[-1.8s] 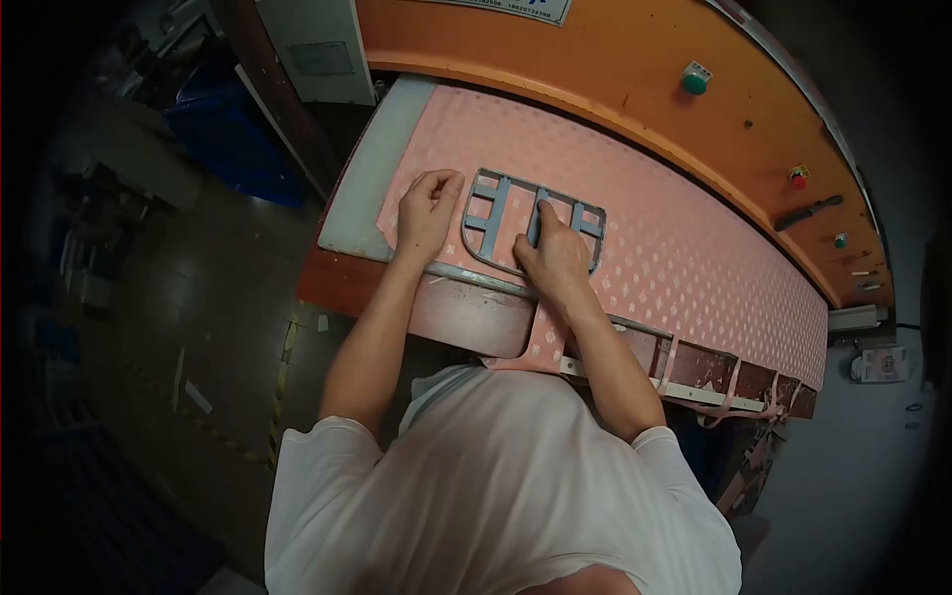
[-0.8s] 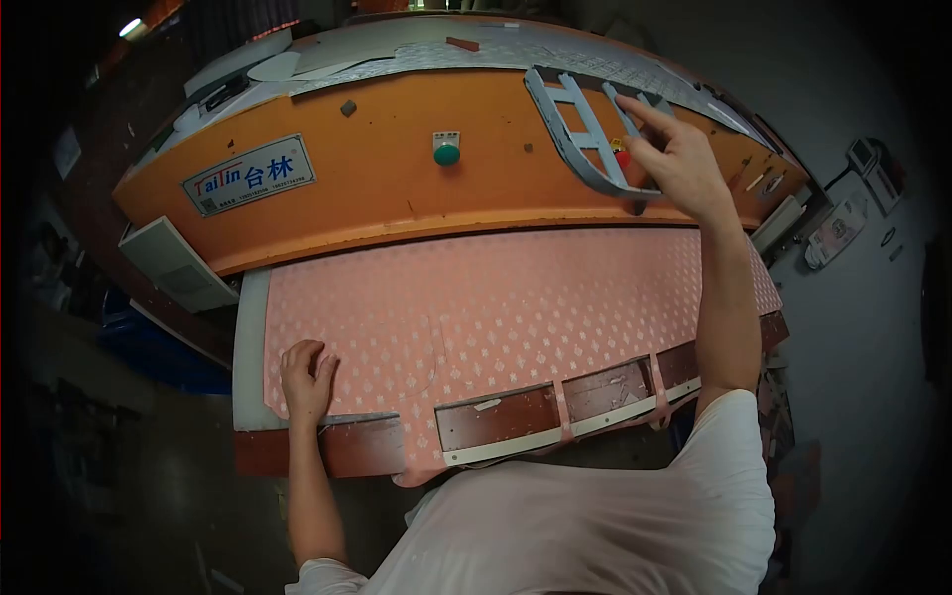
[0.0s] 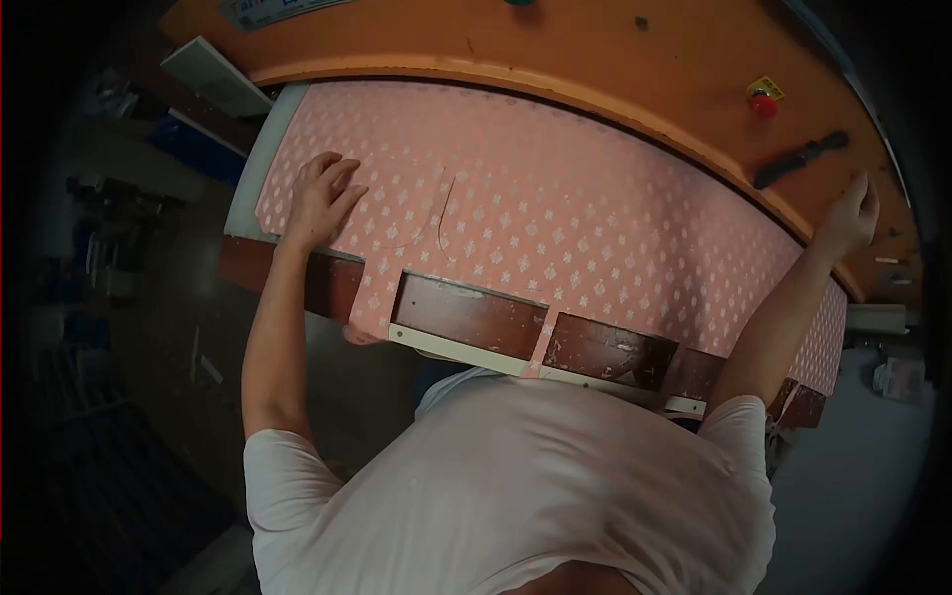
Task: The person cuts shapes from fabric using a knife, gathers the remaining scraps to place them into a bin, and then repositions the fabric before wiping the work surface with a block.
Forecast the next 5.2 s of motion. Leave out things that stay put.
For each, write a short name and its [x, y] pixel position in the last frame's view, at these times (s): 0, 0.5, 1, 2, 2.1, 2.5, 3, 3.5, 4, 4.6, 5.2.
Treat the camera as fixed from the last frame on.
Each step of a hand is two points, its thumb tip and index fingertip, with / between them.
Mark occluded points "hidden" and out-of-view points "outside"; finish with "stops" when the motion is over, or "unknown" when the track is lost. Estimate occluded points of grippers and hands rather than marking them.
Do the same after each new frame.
utility knife: [800, 159] [799, 157] [771, 202] [427, 289] [410, 292] [326, 292] [467, 261] [548, 285] [634, 293] [639, 278] [645, 215]
pink rounded fabric piece: [387, 201] [387, 201] [387, 201] [371, 185] [368, 176] [356, 164] [364, 182] [359, 188] stops
pink rounded fabric piece: [509, 228] [509, 228] [509, 228] [509, 228] [509, 228] [509, 228] [509, 228] [509, 228] [509, 228] [521, 237] [532, 238]
left hand: [359, 188]/[353, 164] [386, 189]/[383, 162] [390, 183]/[384, 160] [319, 156]/[321, 140] [315, 150]/[320, 129] [313, 140]/[320, 121] [322, 155]/[321, 138] [471, 206]/[469, 178] [489, 200]/[484, 171] [557, 220]/[544, 196] [559, 208]/[551, 199]
right hand: [861, 171]/[858, 170] [778, 149]/[793, 171] [775, 188]/[770, 193] [407, 260]/[404, 277] [394, 264]/[386, 274] [317, 270]/[312, 286] [451, 249]/[439, 241] [547, 280]/[531, 269] [640, 293]/[622, 283] [644, 291]/[638, 284] [668, 224]/[660, 212]

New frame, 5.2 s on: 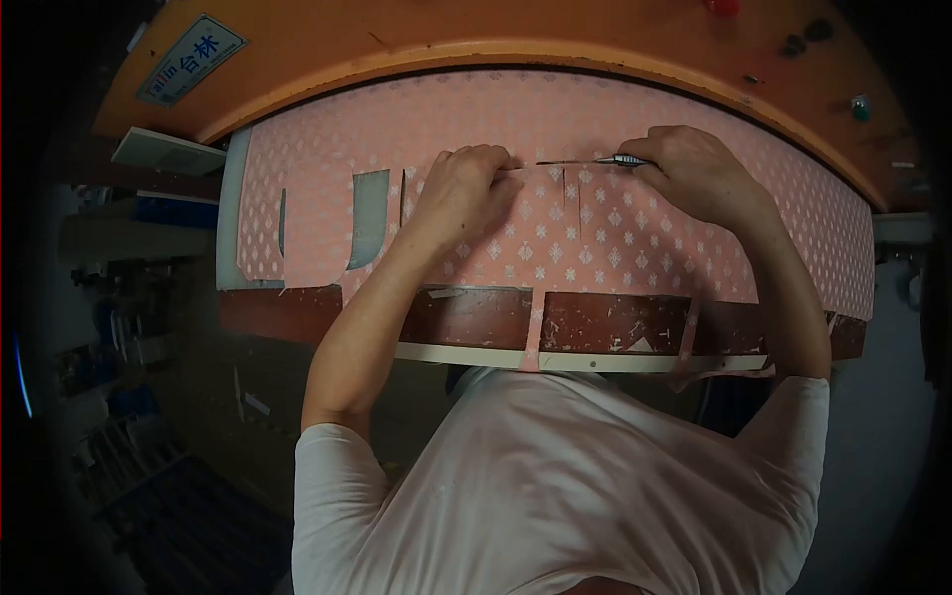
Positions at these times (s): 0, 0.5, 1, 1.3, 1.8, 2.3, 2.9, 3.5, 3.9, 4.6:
utility knife: [619, 161] [625, 169] [608, 266] [553, 323] [451, 344] [400, 340] [407, 351] [513, 366] [557, 253] [479, 134]
pink rounded fabric piece: [494, 220] [502, 223] [482, 218] [478, 219] [454, 213] [459, 205] [462, 196] [480, 195] [455, 196] [464, 192]
left hand: [513, 179]/[503, 172] [513, 178]/[502, 173] [498, 175]/[485, 173] [497, 177]/[485, 175] [477, 170]/[481, 159] [481, 150]/[491, 146] [476, 158]/[466, 140] [444, 173]/[453, 157] [421, 184]/[407, 146] [424, 208]/[413, 200]
right hand: [643, 166]/[633, 154] [657, 168]/[648, 171] [605, 266]/[602, 274] [551, 312]/[543, 321] [451, 328]/[445, 327] [397, 328]/[390, 331] [400, 367]/[408, 354] [498, 389]/[503, 363] [550, 284]/[551, 250] [492, 140]/[486, 126]

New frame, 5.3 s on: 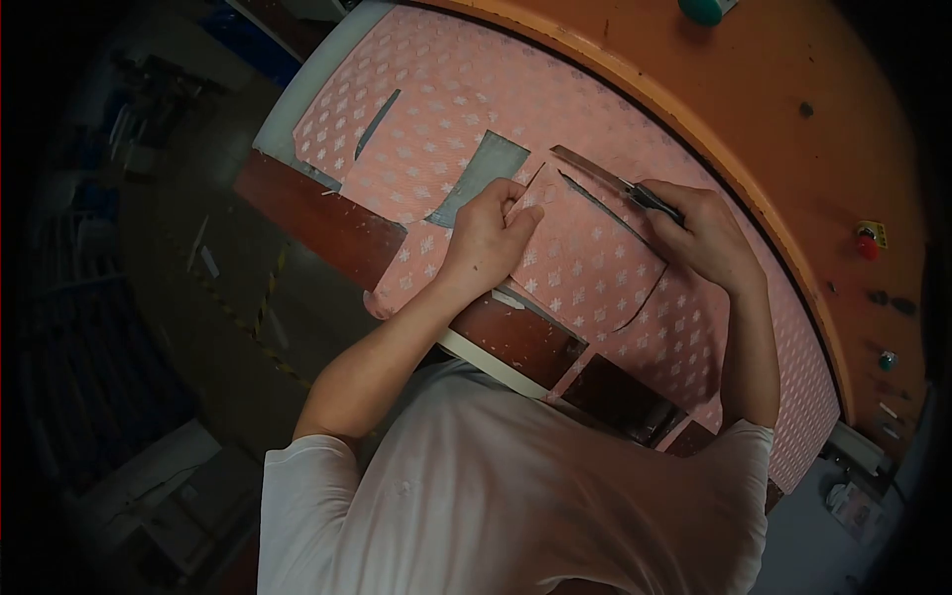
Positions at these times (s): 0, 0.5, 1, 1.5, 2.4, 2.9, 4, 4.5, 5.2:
utility knife: [632, 190] [627, 204] [637, 227] [667, 350] [742, 423] [753, 438] [766, 406] [765, 346] [758, 341]
pink rounded fabric piece: [582, 253] [581, 254] [567, 254] [418, 152] [444, 163] stops
left hand: [535, 208]/[520, 199] [535, 211]/[521, 205] [522, 215]/[513, 209] [369, 180]/[376, 177] [692, 356]/[702, 335] [718, 336]/[717, 305] [691, 333]/[691, 295] [702, 316]/[687, 304] [701, 312]/[689, 306]
right hand: [659, 215]/[646, 196] [653, 228]/[639, 213] [664, 250]/[654, 230] [661, 365]/[670, 341] [735, 433]/[740, 414] [746, 450]/[748, 434] [763, 423]/[765, 400] [773, 366]/[768, 343] [769, 356]/[761, 341]

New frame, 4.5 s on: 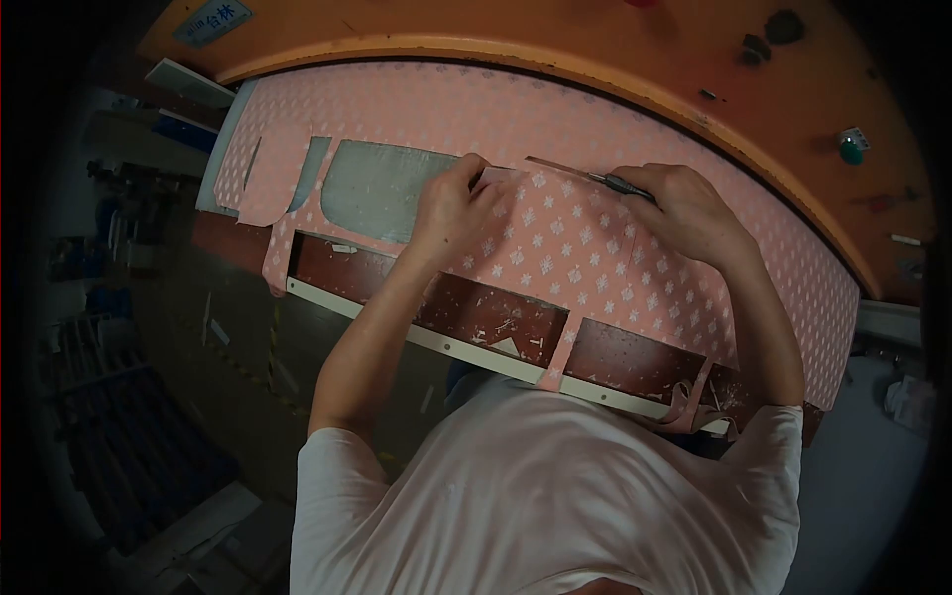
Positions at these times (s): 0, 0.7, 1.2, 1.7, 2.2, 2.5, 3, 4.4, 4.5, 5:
utility knife: [610, 181] [602, 184] [657, 202] [680, 205] [684, 237] [677, 251] [665, 324] [517, 365] [519, 364] [481, 359]
pink rounded fabric piece: [535, 234] [540, 235] [557, 243] [566, 251] [565, 247] [532, 237] [549, 239] [532, 304] [523, 302] [516, 290]
left hand: [505, 185]/[481, 182] [500, 182]/[484, 183] [510, 203]/[496, 200] [517, 221]/[507, 215] [486, 215]/[476, 210] [471, 203]/[466, 188] [542, 213]/[531, 192] [506, 304]/[504, 269] [503, 310]/[501, 271] [494, 274]/[503, 260]
right hand: [634, 200]/[620, 180] [626, 193]/[615, 184] [692, 214]/[677, 210] [705, 214]/[694, 206] [703, 255]/[689, 236] [688, 275]/[689, 267] [666, 335]/[656, 318] [526, 355]/[520, 342] [528, 353]/[522, 342] [483, 350]/[478, 343]

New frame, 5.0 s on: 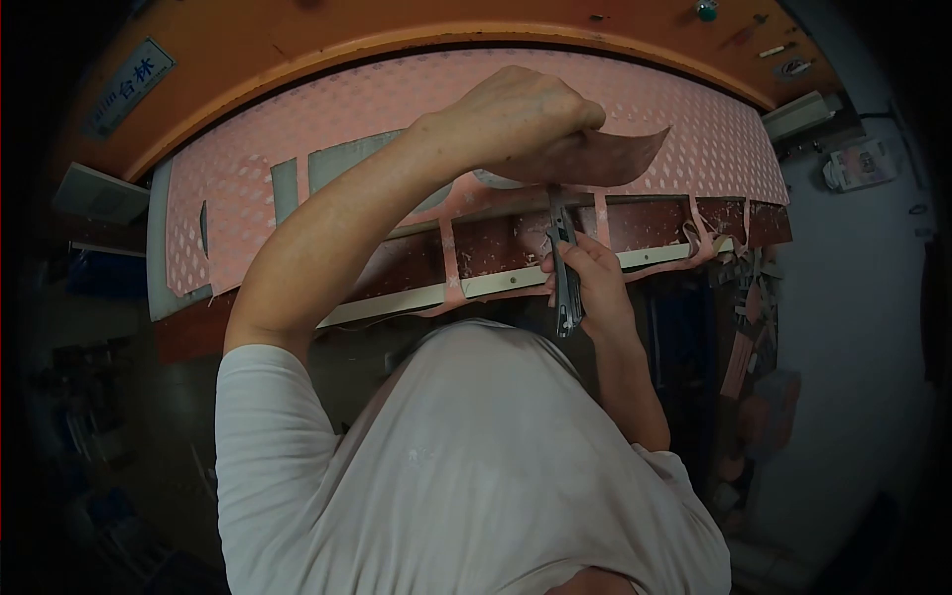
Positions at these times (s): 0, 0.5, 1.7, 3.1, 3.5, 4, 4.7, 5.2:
utility knife: [562, 253] [549, 253] [682, 195] [714, 121] [678, 103] [701, 108] [713, 117] [715, 136]
pink rounded fabric piece: [583, 158] [560, 114] [236, 218] stops
pink rounded fabric piece: [649, 154] [649, 154] [649, 154] [664, 144] [664, 144] [693, 134] [714, 138] [680, 148]
left hand: [574, 142]/[572, 133] [550, 88]/[542, 77] [597, 153]/[589, 139] [643, 120]/[624, 114] [639, 124]/[628, 121] [673, 124]/[667, 120] [696, 138]/[691, 133] [667, 137]/[648, 116]
right hand: [561, 242]/[550, 244] [551, 249]/[539, 249] [686, 203]/[673, 195] [726, 133]/[715, 116] [697, 107]/[680, 97] [716, 110]/[701, 105] [728, 120]/[717, 117] [732, 145]/[723, 145]

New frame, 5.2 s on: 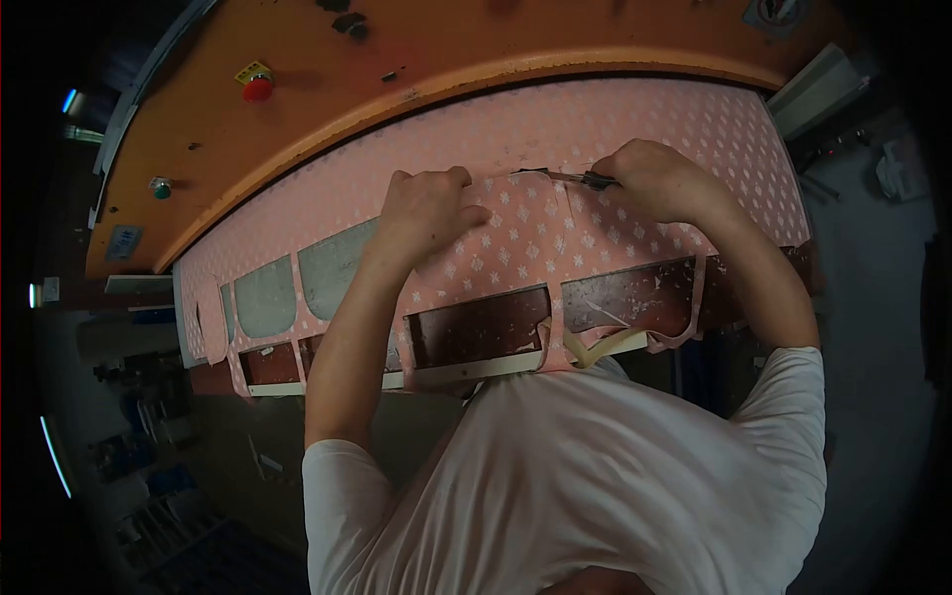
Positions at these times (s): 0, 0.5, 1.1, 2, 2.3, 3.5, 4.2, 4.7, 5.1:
utility knife: [589, 180] [580, 197] [584, 230] [546, 339] [508, 360] [453, 375] [451, 370] [548, 311] [758, 259]
pink rounded fabric piece: [498, 231] [508, 249] [510, 270] [452, 321] [446, 327] [281, 283] [215, 325] stops
left hand: [482, 216]/[457, 193] [493, 211]/[475, 204] [493, 237]/[476, 230] [460, 291]/[458, 278] [447, 293]/[445, 276] [258, 248]/[264, 231] [210, 320]/[198, 312] [254, 290]/[253, 286] [608, 195]/[595, 171]
right hand: [620, 190]/[616, 188] [612, 216]/[611, 217] [597, 248]/[605, 240] [546, 318]/[538, 321] [501, 342]/[499, 342] [453, 373]/[449, 369] [448, 366]/[444, 359] [552, 320]/[540, 301] [762, 264]/[747, 252]

